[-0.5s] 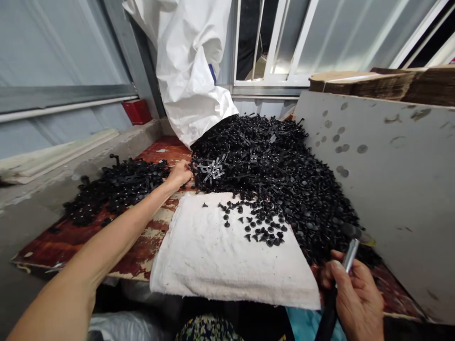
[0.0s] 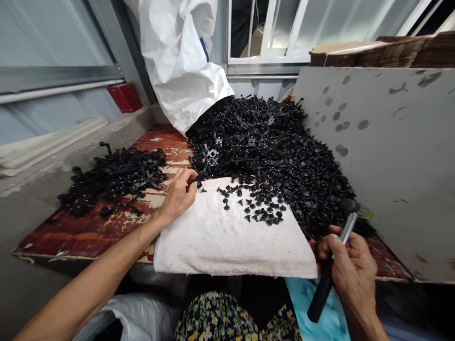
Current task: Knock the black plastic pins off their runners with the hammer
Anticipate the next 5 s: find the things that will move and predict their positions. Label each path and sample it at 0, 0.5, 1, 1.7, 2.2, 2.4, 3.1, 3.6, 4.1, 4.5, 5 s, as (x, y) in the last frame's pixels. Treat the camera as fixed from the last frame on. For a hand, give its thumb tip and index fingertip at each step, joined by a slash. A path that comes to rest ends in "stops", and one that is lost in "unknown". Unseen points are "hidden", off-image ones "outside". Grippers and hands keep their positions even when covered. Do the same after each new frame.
small hammer with yellow tip: (340, 246) (338, 251) (341, 248) (342, 247) (343, 246) (343, 248) (342, 247) (340, 249) (343, 247) (338, 248) (322, 246)
black plastic runner: (193, 182) (201, 220) (208, 223) stops
left hand: (190, 184)/(196, 179) (202, 224)/(214, 216) (280, 249)/(280, 214) (276, 219)/(278, 207) (312, 192)/(313, 187) (298, 192)/(297, 192) (233, 208)/(236, 211) (268, 190)/(274, 196) (280, 187)/(282, 192) (286, 186)/(286, 190) (281, 179)/(282, 185)
right hand: (326, 230)/(328, 228) (328, 231)/(330, 228) (332, 232)/(330, 227) (333, 231)/(331, 228) (337, 231)/(328, 226) (336, 231)/(329, 227) (331, 232)/(331, 229) (330, 232)/(330, 228) (335, 232)/(331, 228) (323, 231)/(323, 225) (308, 235)/(306, 230)

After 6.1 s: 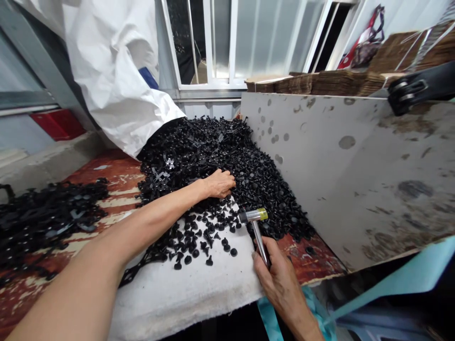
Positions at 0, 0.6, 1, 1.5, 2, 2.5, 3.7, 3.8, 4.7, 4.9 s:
small hammer with yellow tip: (264, 258) (271, 258) (277, 260) (271, 257) (269, 257) (270, 257) (271, 258) (271, 257) (265, 258) (267, 261)
black plastic runner: (138, 267) (138, 267) (138, 267) (138, 267) (138, 267) (138, 267) (138, 267) (138, 267) (138, 267) (128, 281)
white cloth pad: (183, 275) (190, 269) (188, 268) (184, 268) (184, 269) (184, 269) (188, 267) (189, 266) (181, 268) (191, 262)
left hand: (227, 190)/(226, 191) (232, 188)/(231, 188) (229, 194)/(232, 192) (229, 194)/(230, 197) (233, 193)/(234, 197) (230, 195)/(228, 198) (230, 193)/(233, 197) (231, 192)/(235, 196) (171, 229)/(164, 238) (169, 239)/(177, 234)
right hand: (258, 250)/(252, 246) (264, 252)/(258, 246) (268, 250)/(262, 245) (261, 248)/(257, 247) (261, 250)/(256, 248) (263, 249)/(258, 247) (263, 249)/(259, 247) (262, 249)/(259, 246) (253, 250)/(254, 247) (251, 251)/(255, 247)

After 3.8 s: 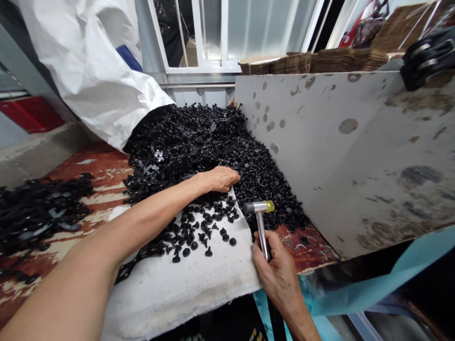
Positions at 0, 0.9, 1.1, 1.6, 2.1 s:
small hammer with yellow tip: (265, 251) (259, 252) (261, 254) (261, 259) (261, 262)
black plastic runner: (129, 267) (129, 267) (115, 282) (140, 284) hidden
white cloth pad: (183, 261) (169, 267) (180, 260) (182, 256) (178, 258)
left hand: (225, 185)/(229, 189) (159, 226)/(153, 235) (158, 237)/(166, 231) (118, 303)/(138, 284) (133, 311)/(155, 282)
right hand: (256, 243)/(253, 240) (247, 245)/(248, 241) stops

